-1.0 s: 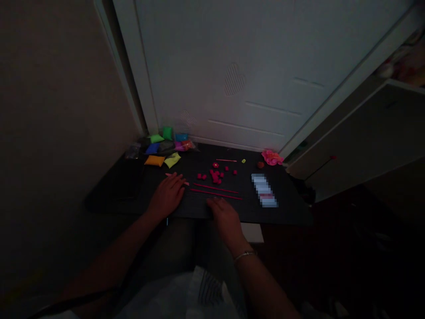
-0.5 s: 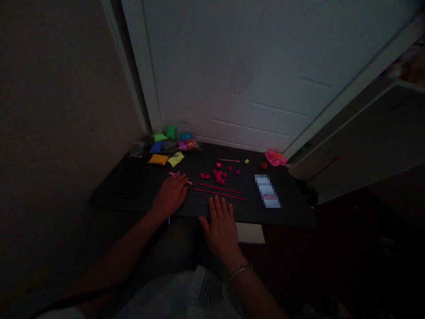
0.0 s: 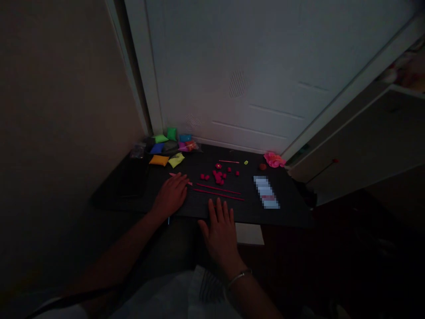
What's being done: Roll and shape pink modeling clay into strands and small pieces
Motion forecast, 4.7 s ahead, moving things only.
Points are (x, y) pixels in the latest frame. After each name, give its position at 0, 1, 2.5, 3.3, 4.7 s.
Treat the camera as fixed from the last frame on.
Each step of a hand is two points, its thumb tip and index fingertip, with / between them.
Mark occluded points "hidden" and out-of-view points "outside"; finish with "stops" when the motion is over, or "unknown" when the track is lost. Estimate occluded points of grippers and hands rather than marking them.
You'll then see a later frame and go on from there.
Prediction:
left hand: (186, 189)/(189, 180) (215, 222)/(219, 207) (214, 219)/(216, 202) (215, 222)/(219, 206) (212, 222)/(218, 208)
right hand: (201, 221)/(210, 200) (220, 223)/(223, 208) (219, 220)/(223, 205) (219, 219)/(220, 205) (221, 223)/(225, 206)

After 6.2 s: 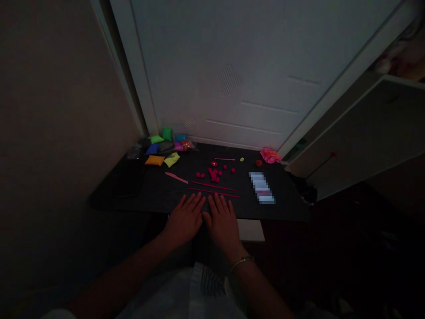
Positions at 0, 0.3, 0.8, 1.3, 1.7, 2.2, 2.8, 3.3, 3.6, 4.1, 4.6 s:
left hand: (200, 218)/(205, 203) (178, 204)/(182, 187) (176, 194)/(180, 180) (185, 205)/(190, 193) (199, 214)/(205, 203) (202, 215)/(208, 203) (205, 218)/(211, 206) (196, 209)/(205, 198) (199, 215)/(209, 205) (200, 207)/(206, 200) (206, 220)/(208, 204)
right hand: (206, 217)/(209, 201) (202, 219)/(208, 199) (190, 218)/(196, 200) (219, 222)/(222, 205) (208, 218)/(210, 203) (206, 217)/(207, 202) (213, 220)/(215, 204) (215, 220)/(218, 203) (215, 221)/(218, 205) (217, 222)/(220, 206) (209, 220)/(211, 205)

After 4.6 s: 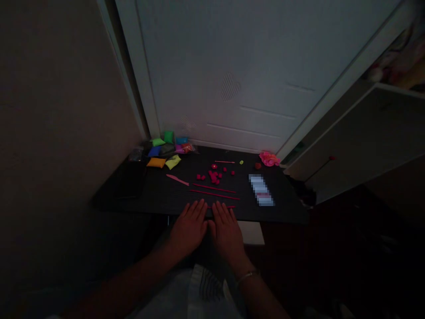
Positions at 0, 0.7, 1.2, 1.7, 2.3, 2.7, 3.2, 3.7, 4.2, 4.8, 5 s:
left hand: (206, 219)/(208, 204) (212, 218)/(214, 204) (212, 218)/(217, 203) (219, 220)/(221, 205) (208, 215)/(212, 200) (191, 201)/(194, 186) (190, 197)/(193, 184) stops
right hand: (210, 219)/(212, 204) (222, 218)/(224, 204) (220, 216)/(224, 203) (222, 218)/(228, 204) (221, 216)/(227, 201) (215, 216)/(221, 201) (216, 218)/(222, 202) (222, 220)/(227, 204) (220, 217)/(226, 200) (215, 218)/(221, 201) (215, 218)/(222, 201)

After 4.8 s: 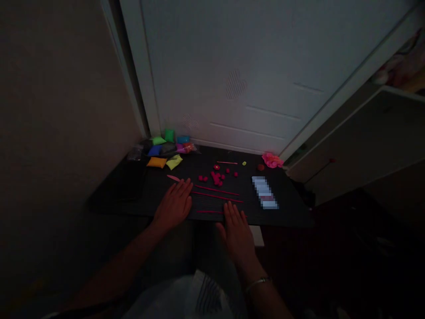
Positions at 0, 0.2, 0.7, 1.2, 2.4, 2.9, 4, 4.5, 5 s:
pink clay strand: (216, 212) (216, 208) (216, 210) (216, 207) (218, 205) (219, 205) (214, 204) stops
left hand: (190, 197)/(193, 185) (190, 198)/(193, 184) (190, 198)/(193, 185) (193, 202)/(197, 192) (193, 198)/(193, 199) (211, 217)/(215, 204) (204, 199)/(205, 199) (205, 201)/(207, 203) (208, 202)/(209, 202)
right hand: (217, 222)/(224, 204) (217, 222)/(224, 204) (221, 224)/(229, 206) (222, 221)/(227, 206) (241, 208)/(239, 207) (231, 215)/(231, 203) (216, 205)/(214, 205) (216, 202)/(213, 202) (215, 203)/(212, 202)

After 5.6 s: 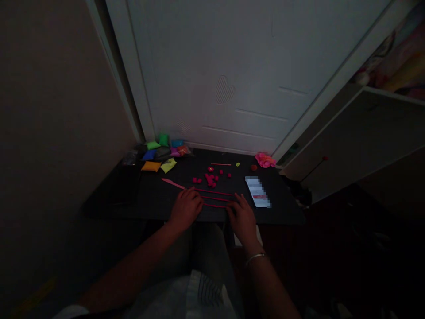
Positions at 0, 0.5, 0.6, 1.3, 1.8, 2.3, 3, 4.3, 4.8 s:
pink clay piece with pale center: (211, 169) (211, 169) (211, 169) (211, 169) (211, 169) (210, 169) (243, 172) hidden (245, 172)
small pink clay ball: (229, 175) (229, 175) (229, 175) (229, 175) (229, 175) (229, 175) (229, 175) (229, 175) (257, 174)
left hand: (201, 203)/(203, 204) (200, 201)/(203, 199) (197, 199)/(200, 197) (185, 189)/(188, 187) (182, 187)/(184, 184) stops
right hand: (229, 208)/(227, 206) (216, 207)/(215, 203) (213, 207)/(213, 204) (215, 208)/(214, 201) (211, 168)/(215, 166) (211, 168)/(213, 167) (244, 171)/(247, 170) (230, 174)/(231, 175) (258, 173)/(262, 174)

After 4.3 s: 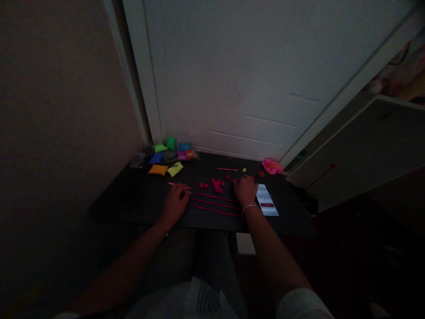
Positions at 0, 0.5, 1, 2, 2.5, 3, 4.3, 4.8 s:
small pink clay ball: (235, 181) (264, 181) (268, 183) stops
small pink clay ball: (228, 177) (228, 177) (228, 177) (231, 178) (276, 188) hidden (277, 190) (277, 190)
small pink clay ball: (223, 183) (223, 183) (223, 183) (223, 183) (223, 183) (223, 183) (277, 194) (275, 195)
right hand: (237, 180)/(238, 181) (264, 179)/(268, 181) unknown

